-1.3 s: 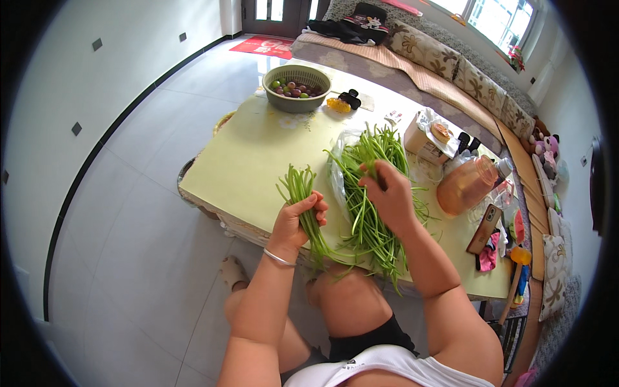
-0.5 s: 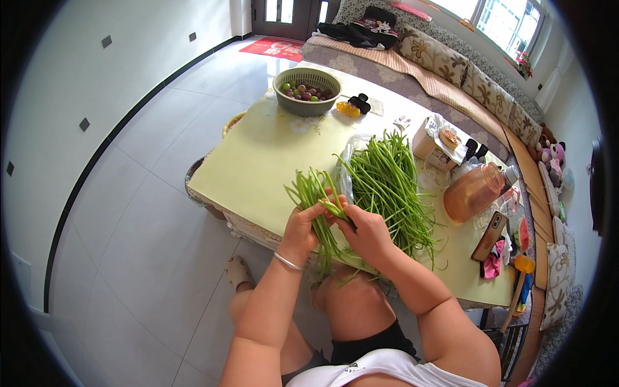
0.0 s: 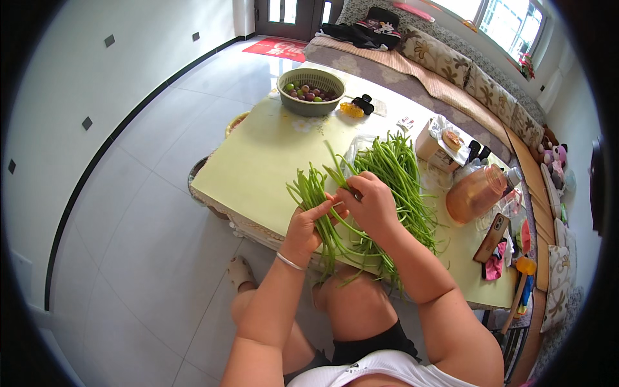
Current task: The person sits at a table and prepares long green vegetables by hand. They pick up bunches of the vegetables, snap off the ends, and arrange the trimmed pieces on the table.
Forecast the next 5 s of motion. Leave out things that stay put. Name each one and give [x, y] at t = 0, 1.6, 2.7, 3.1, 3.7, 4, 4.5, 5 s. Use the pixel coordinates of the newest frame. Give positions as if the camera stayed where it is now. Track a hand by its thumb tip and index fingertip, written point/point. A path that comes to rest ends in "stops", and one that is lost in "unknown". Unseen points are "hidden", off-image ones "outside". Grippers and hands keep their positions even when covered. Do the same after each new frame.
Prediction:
thick bunch of long green stalks: [321, 219] [307, 217] [315, 217] [318, 216] [300, 218] [275, 214] [305, 219] [316, 221]
left hand: [327, 201]/[331, 194] [305, 197]/[317, 184] [317, 199]/[320, 193] [319, 199]/[322, 190] [290, 190]/[301, 182] [259, 184]/[272, 174] [300, 194]/[311, 186] [318, 202]/[327, 191]
right hand: [341, 191]/[351, 192] [403, 171]/[409, 169] [337, 224]/[338, 210] [340, 230]/[344, 225] [360, 224]/[371, 233] [384, 227]/[388, 230] [375, 196]/[383, 188] [377, 196]/[383, 190]

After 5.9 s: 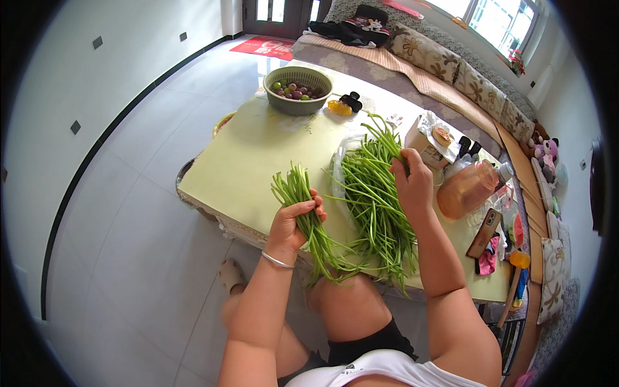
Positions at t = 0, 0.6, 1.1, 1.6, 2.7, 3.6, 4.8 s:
left hand: [309, 203]/[312, 192] [305, 198]/[310, 189] [297, 195]/[300, 190] [304, 193]/[307, 186] [302, 198]/[307, 189] [307, 196]/[311, 192] [299, 196]/[303, 192]
right hand: [394, 163]/[397, 160] [330, 213]/[326, 188] [335, 213]/[336, 195] [380, 180]/[390, 168] [408, 140]/[407, 130] [318, 226]/[316, 197] [307, 230]/[306, 198]

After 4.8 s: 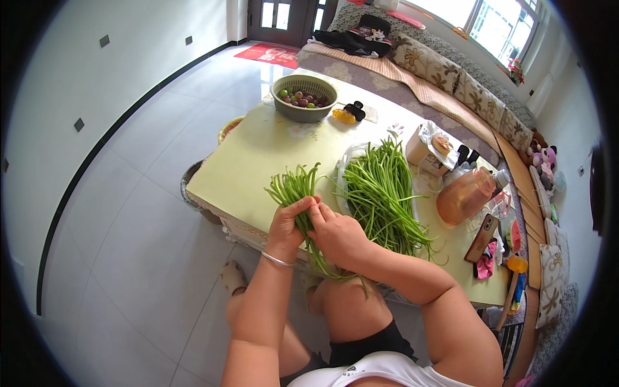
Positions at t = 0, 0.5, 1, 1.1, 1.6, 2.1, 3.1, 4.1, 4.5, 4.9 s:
right hand: [312, 232]/[312, 201] [381, 183]/[389, 182] [361, 177]/[361, 174] [343, 191]/[343, 186] [323, 207]/[317, 199] [333, 213]/[332, 211] [309, 187]/[313, 183] [378, 188]/[384, 188] [373, 181]/[372, 171] [326, 222]/[317, 199]

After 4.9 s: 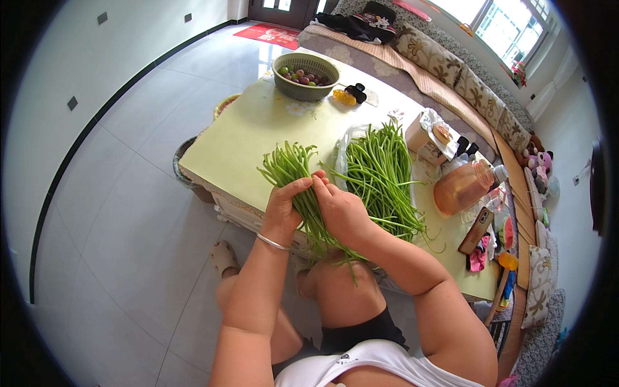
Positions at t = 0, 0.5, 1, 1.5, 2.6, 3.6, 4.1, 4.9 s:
thick bunch of long green stalks: [307, 203] [292, 200] [301, 204] [303, 204] [300, 186] [293, 208] [257, 130] [285, 144]
left hand: [305, 179]/[315, 173] [284, 174]/[290, 174] [299, 178]/[305, 178] [301, 178]/[307, 179] [300, 177]/[305, 166] [237, 169]/[242, 162] [233, 55]/[236, 57] [295, 144]/[277, 122]
right hand: [324, 203]/[315, 178] [361, 190]/[363, 184] [367, 167]/[372, 166] [397, 132]/[393, 133] [301, 197]/[311, 161] [348, 182]/[337, 190] [343, 182]/[335, 185] [408, 185]/[403, 177]

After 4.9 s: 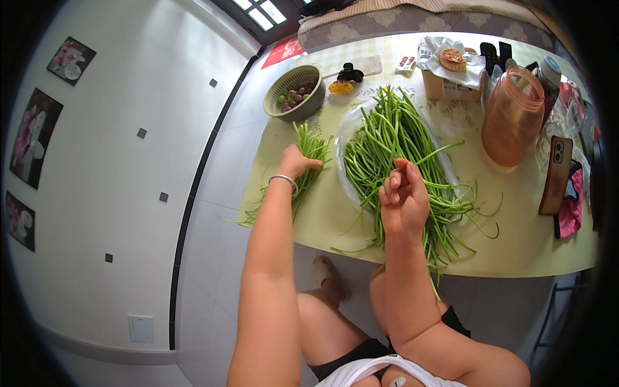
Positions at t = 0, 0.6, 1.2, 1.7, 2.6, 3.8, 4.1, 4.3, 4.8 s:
small bunch of long green stalks: [404, 166] [429, 166] [433, 154] [424, 180] [409, 183] [404, 182] [384, 181] [295, 196] [297, 254]
left hand: [317, 162]/[296, 150] [353, 166]/[350, 163] [369, 155]/[363, 157] [365, 175]/[364, 168] [316, 158]/[313, 162] [391, 194]/[388, 186] [384, 192]/[383, 182] [280, 194]/[295, 185] [273, 223]/[286, 217]
right hand: [414, 165]/[401, 161] [442, 165]/[433, 160] [433, 162]/[427, 150] [428, 159]/[421, 158] [421, 158]/[409, 151] [422, 160]/[400, 148] [384, 177]/[366, 158] [368, 182]/[353, 176] [380, 180]/[381, 180]

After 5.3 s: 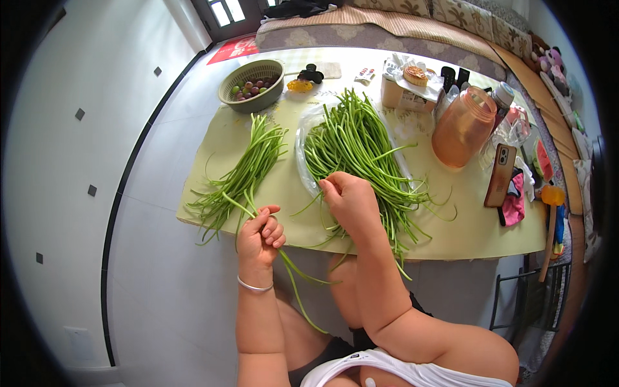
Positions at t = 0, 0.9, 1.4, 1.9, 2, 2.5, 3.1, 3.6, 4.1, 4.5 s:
small bunch of long green stalks: [271, 238] [286, 223] [288, 214] [277, 220] [274, 220] [279, 221] stops
left hand: [264, 209]/[275, 208] [284, 201]/[295, 200] [281, 189]/[296, 181] [268, 193]/[281, 186] [264, 195]/[277, 187] [284, 205]/[296, 197] [284, 200]/[295, 194] [284, 198]/[297, 190] [274, 197]/[288, 189] [272, 199]/[283, 199]
right hand: [324, 183]/[329, 186] [352, 171]/[352, 163] [319, 194]/[316, 189] [313, 217]/[305, 200] [318, 212]/[312, 195] [301, 214]/[292, 200] [300, 209]/[302, 197] [297, 212]/[300, 201] [300, 220]/[297, 209] [293, 210]/[295, 204]

